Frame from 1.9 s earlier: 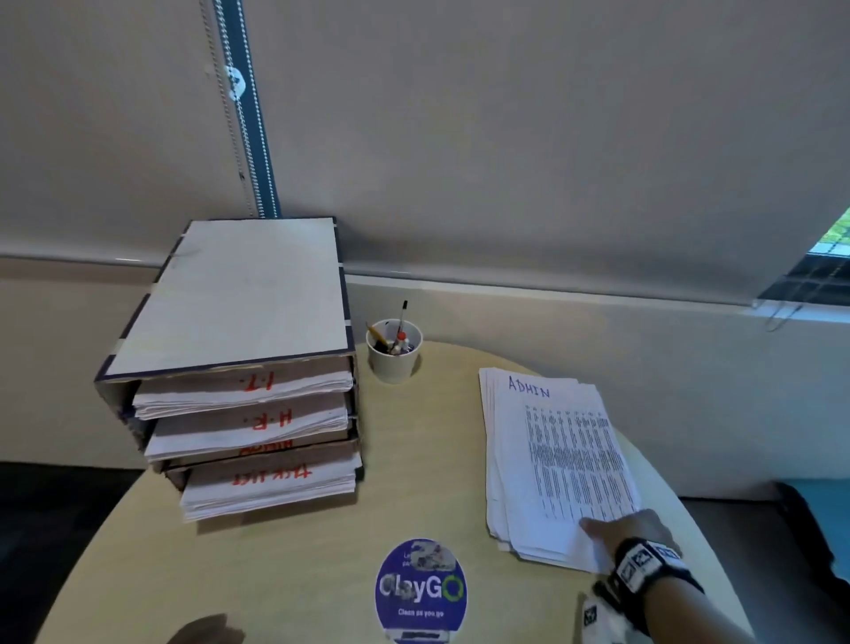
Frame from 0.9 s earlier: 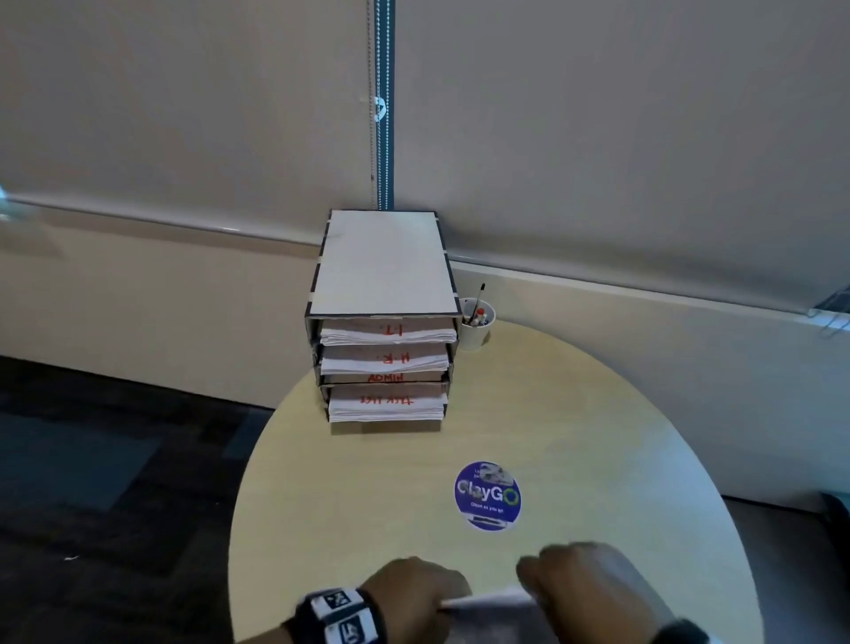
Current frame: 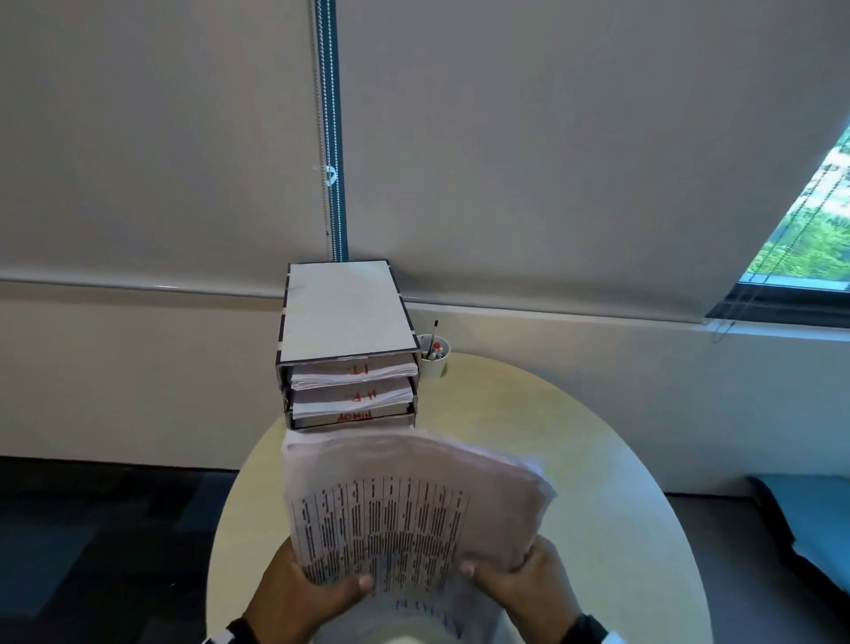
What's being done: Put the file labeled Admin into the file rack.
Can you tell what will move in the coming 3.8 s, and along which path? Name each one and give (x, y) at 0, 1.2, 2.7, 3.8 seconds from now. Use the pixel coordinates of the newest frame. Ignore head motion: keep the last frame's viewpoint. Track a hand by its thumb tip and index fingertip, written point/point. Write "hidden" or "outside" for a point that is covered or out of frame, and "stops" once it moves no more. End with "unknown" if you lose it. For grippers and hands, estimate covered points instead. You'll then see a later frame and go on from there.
stack of white papers labeled ADMIN: (409, 528) (405, 560) (406, 593) (411, 504)
left hand: (375, 587)/(360, 512) (363, 541)/(358, 531) (313, 602)/(327, 571) outside/(286, 628)
right hand: (462, 576)/(478, 554) (494, 613)/(495, 595) (496, 620)/(494, 602) (470, 552)/(462, 533)

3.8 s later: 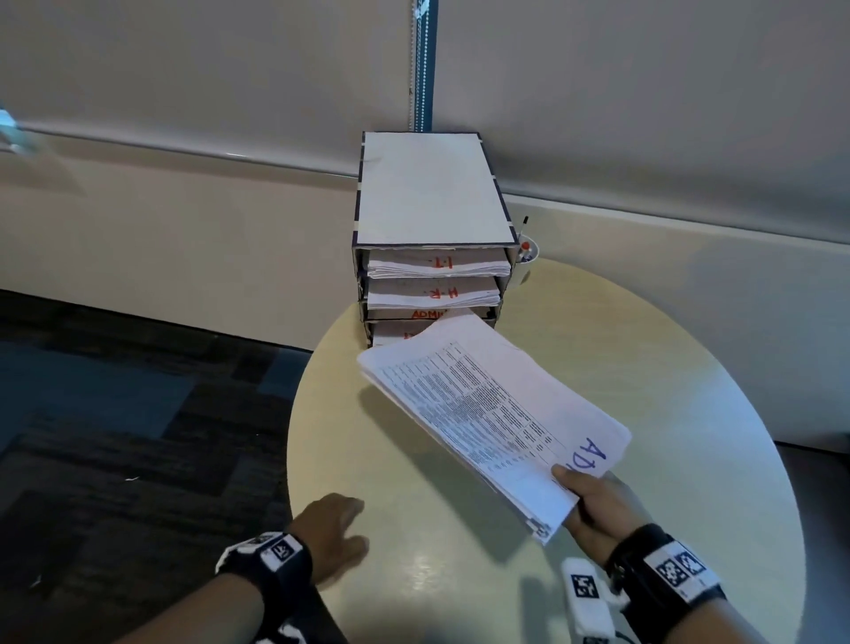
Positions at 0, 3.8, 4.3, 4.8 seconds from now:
stack of white papers labeled ADMIN: (491, 414) (447, 453) (462, 421) (445, 423)
left hand: (366, 537)/(357, 499) (411, 439)/(405, 438) (411, 437)/(410, 431) (404, 437)/(393, 423)
right hand: (553, 473)/(546, 452) (485, 571)/(482, 524) (486, 472)/(491, 466) (496, 476)/(495, 452)

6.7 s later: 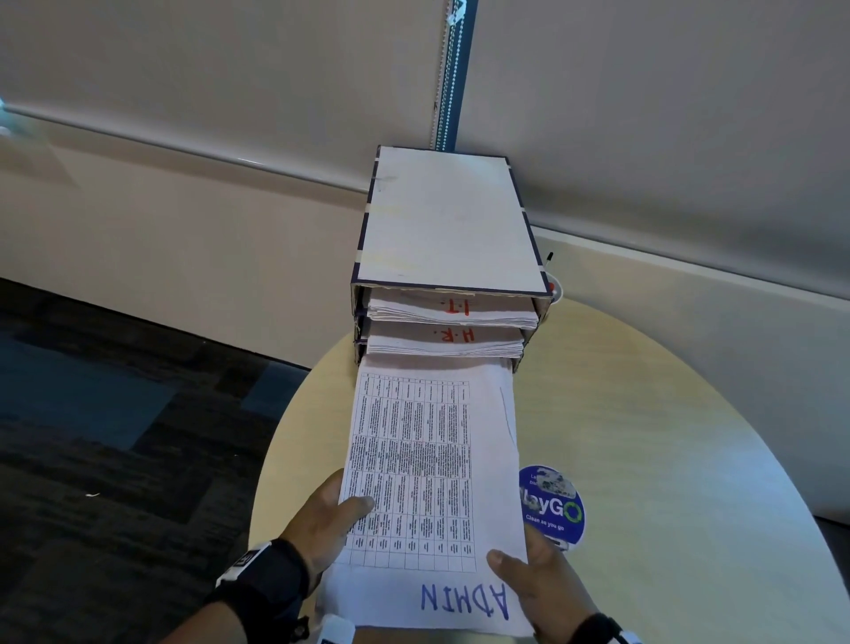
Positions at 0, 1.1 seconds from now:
stack of white papers labeled ADMIN: (432, 481) (438, 379)
left hand: (368, 498)/(378, 475) (393, 402)/(397, 399)
right hand: (484, 550)/(485, 521) (488, 407)/(479, 408)

